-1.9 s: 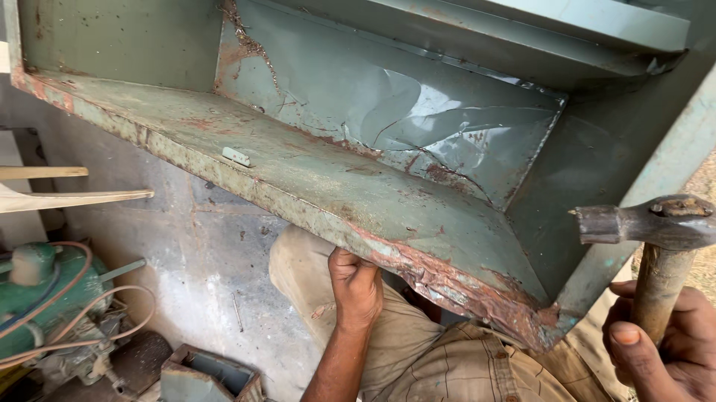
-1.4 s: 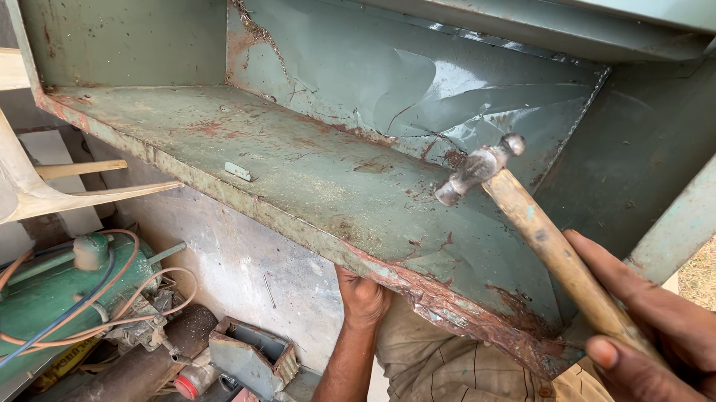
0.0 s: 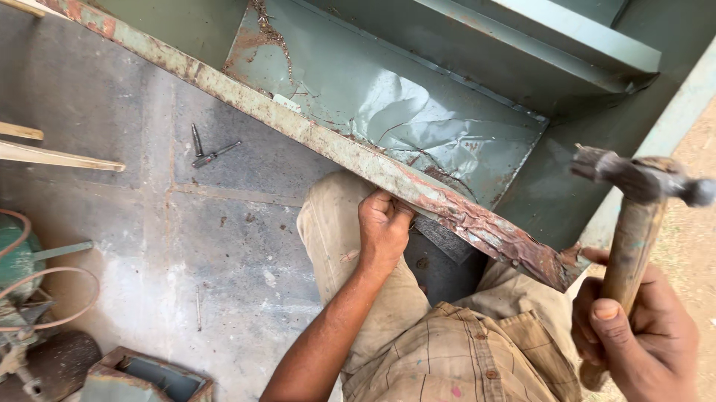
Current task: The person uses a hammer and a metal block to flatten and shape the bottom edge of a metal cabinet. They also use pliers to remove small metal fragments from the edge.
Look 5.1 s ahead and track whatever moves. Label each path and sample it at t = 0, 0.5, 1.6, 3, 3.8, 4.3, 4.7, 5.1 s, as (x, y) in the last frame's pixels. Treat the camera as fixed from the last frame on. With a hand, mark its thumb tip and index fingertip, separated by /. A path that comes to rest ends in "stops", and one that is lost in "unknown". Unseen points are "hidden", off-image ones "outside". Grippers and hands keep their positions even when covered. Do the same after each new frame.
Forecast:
ball-peen hammer with wooden handle: (633, 240) (709, 335) (672, 140) (650, 349) (472, 238) (479, 241) (447, 219) (435, 206)
axe-shaped steel dolly: hidden (416, 206) hidden (391, 233) stops
left hand: (414, 197)/(417, 193) (426, 212)/(432, 217) (446, 247)/(436, 236) (447, 268)/(445, 234) (427, 286)/(432, 253) stops
right hand: (604, 303)/(592, 273) (654, 353)/(636, 350) (628, 151)/(638, 137) (591, 309)/(588, 311) (463, 253)/(469, 263) (467, 254)/(471, 264) (447, 235)/(456, 244) (433, 224)/(444, 232)

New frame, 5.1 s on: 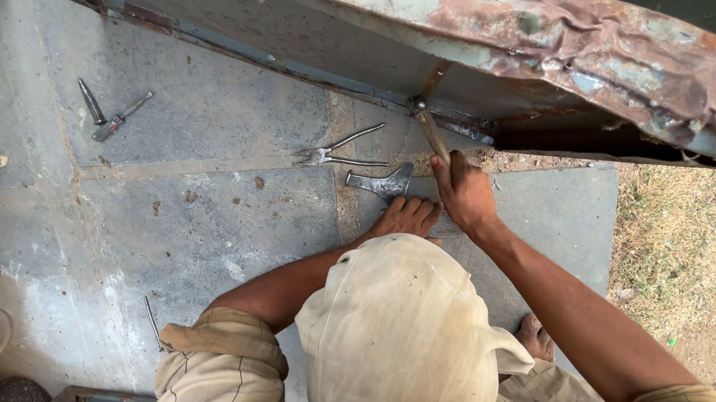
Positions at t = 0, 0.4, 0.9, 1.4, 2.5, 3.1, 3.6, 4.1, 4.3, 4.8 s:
ball-peen hammer with wooden handle: (433, 134) (438, 150) (404, 129) (377, 150) (390, 116) (375, 103) (375, 101) (352, 96) (299, 51) (236, 45)
left hand: (439, 243)/(436, 203) (361, 135)/(356, 137) (305, 56)/(294, 68) (305, 51)/(293, 68) (335, 78)/(328, 80) (316, 108)/(328, 82) (317, 107)/(328, 80) (332, 84)/(303, 60) (334, 81)/(304, 56) (343, 86)/(310, 57)
right hand: (434, 158)/(449, 168) (445, 174)/(460, 177) (411, 156)/(415, 138) (393, 164)/(393, 151) (397, 137)/(414, 140) (382, 126)/(401, 126) (383, 127)/(403, 128) (367, 133)/(385, 136) (323, 100)/(347, 100) (277, 70)/(255, 33)

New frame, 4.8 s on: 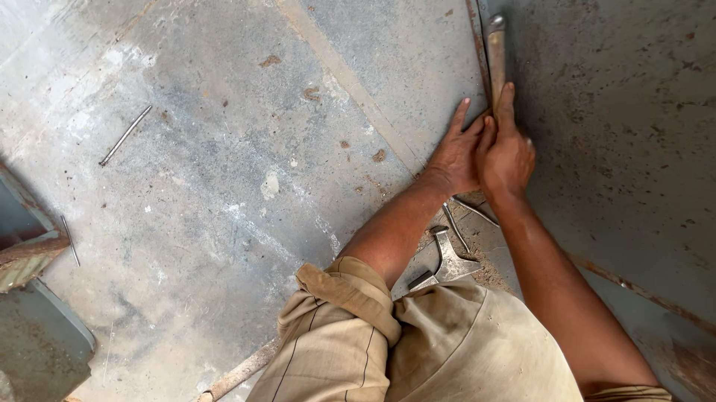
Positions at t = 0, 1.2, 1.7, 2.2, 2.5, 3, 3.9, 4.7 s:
ball-peen hammer with wooden handle: (496, 67) (520, 64) outside outside (484, 12) (560, 191) (508, 118) (581, 197)
left hand: (496, 170)/(501, 125) (496, 166)/(508, 127) (507, 163)/(506, 130) (501, 165)/(501, 136) (495, 165)/(503, 127) (469, 137)/(466, 102) (465, 136)/(466, 101) (469, 145)/(483, 112)
right hand: (493, 117)/(518, 81) (499, 129)/(486, 139) (471, 3)/outside (458, 0)/outside (473, 72)/(502, 39) (525, 234)/(529, 254) (498, 162)/(504, 177) (533, 234)/(528, 246)

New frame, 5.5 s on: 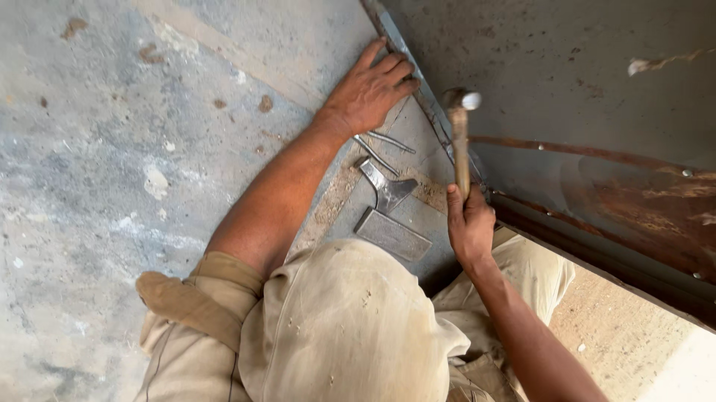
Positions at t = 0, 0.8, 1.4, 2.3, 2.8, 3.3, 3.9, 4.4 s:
ball-peen hammer with wooden handle: (460, 151) (483, 187) (484, 210) (455, 236) (465, 229) (468, 219) (456, 203) (487, 301)
left hand: (386, 91)/(414, 82) (390, 89)/(418, 79) (388, 90)/(419, 78) (375, 97)/(404, 79) (388, 103)/(418, 78) (386, 105)/(417, 74) (400, 145)/(428, 111) (430, 174)/(435, 161)
right hand: (452, 186)/(459, 198) (457, 213)/(457, 227) (456, 226)/(454, 245) (419, 254)/(424, 265) (421, 243)/(423, 255) (425, 232)/(425, 246) (422, 220)/(425, 230) (467, 309)/(471, 300)

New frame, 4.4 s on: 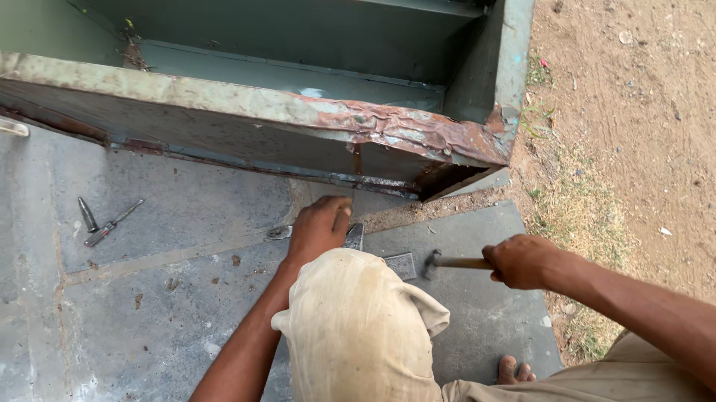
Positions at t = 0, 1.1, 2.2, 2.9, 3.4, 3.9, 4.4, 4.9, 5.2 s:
ball-peen hammer with wooden handle: (464, 262) hidden (493, 238) stops
steel pliers: (282, 232) (282, 232) (391, 219) (418, 241) (443, 259) (435, 262) (422, 249) (415, 252) (408, 253)
left hand: (345, 215)/(346, 204) (379, 259)/(376, 244) (365, 241)/(362, 233) (245, 103)/(271, 92) (356, 125)/(383, 130) (429, 154)/(440, 154) (452, 163)/(461, 165) (455, 163)/(461, 171) (448, 186)/(454, 192)
right hand: (489, 278)/(494, 267) (508, 258)/(493, 246) (399, 255)/(394, 230) (409, 291)/(404, 276) (449, 269)/(452, 275) (441, 276)/(442, 274) (435, 265)/(437, 260) (429, 270)/(431, 266) (418, 271)/(413, 280)

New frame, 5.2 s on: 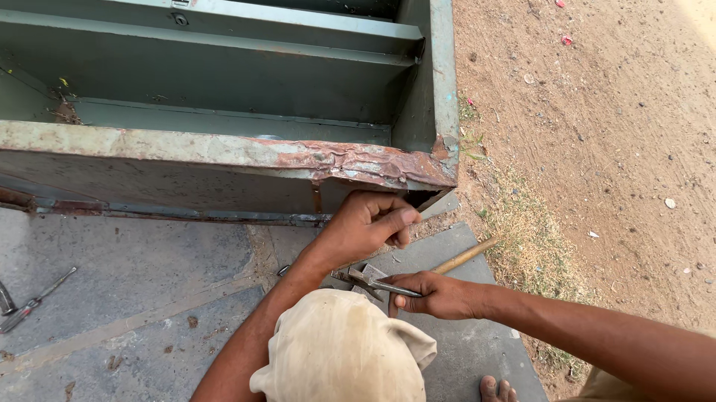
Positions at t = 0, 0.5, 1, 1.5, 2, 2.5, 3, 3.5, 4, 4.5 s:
ball-peen hammer with wooden handle: (450, 265) (450, 265) (450, 265) (450, 265) (450, 265) (450, 265) (439, 269) (472, 268) (625, 136) (550, 127)
flat rectangular metal block: (370, 284) (370, 284) (375, 278) (303, 324) (286, 15) (357, 77) (416, 129) (430, 129) stops
steel pliers: (378, 286) (373, 292) (374, 263) (354, 291) stops
left hand: (408, 214)/(414, 220) (332, 288)/(325, 276) (364, 307)/(361, 266) (251, 311)/(257, 268) outside (412, 43)/(425, 83) (416, 25)/(422, 68) (468, 68)/(426, 51) (471, 60)/(431, 64) (470, 59)/(432, 63)
right hand: (391, 303)/(387, 313) (387, 307)/(374, 306) (382, 277)/(384, 288) (390, 293)/(390, 272) (403, 279)/(406, 263) (402, 280)/(407, 271) (424, 295)/(419, 268) (483, 282)/(486, 269) (613, 206)/(628, 157) (563, 198)/(581, 135)

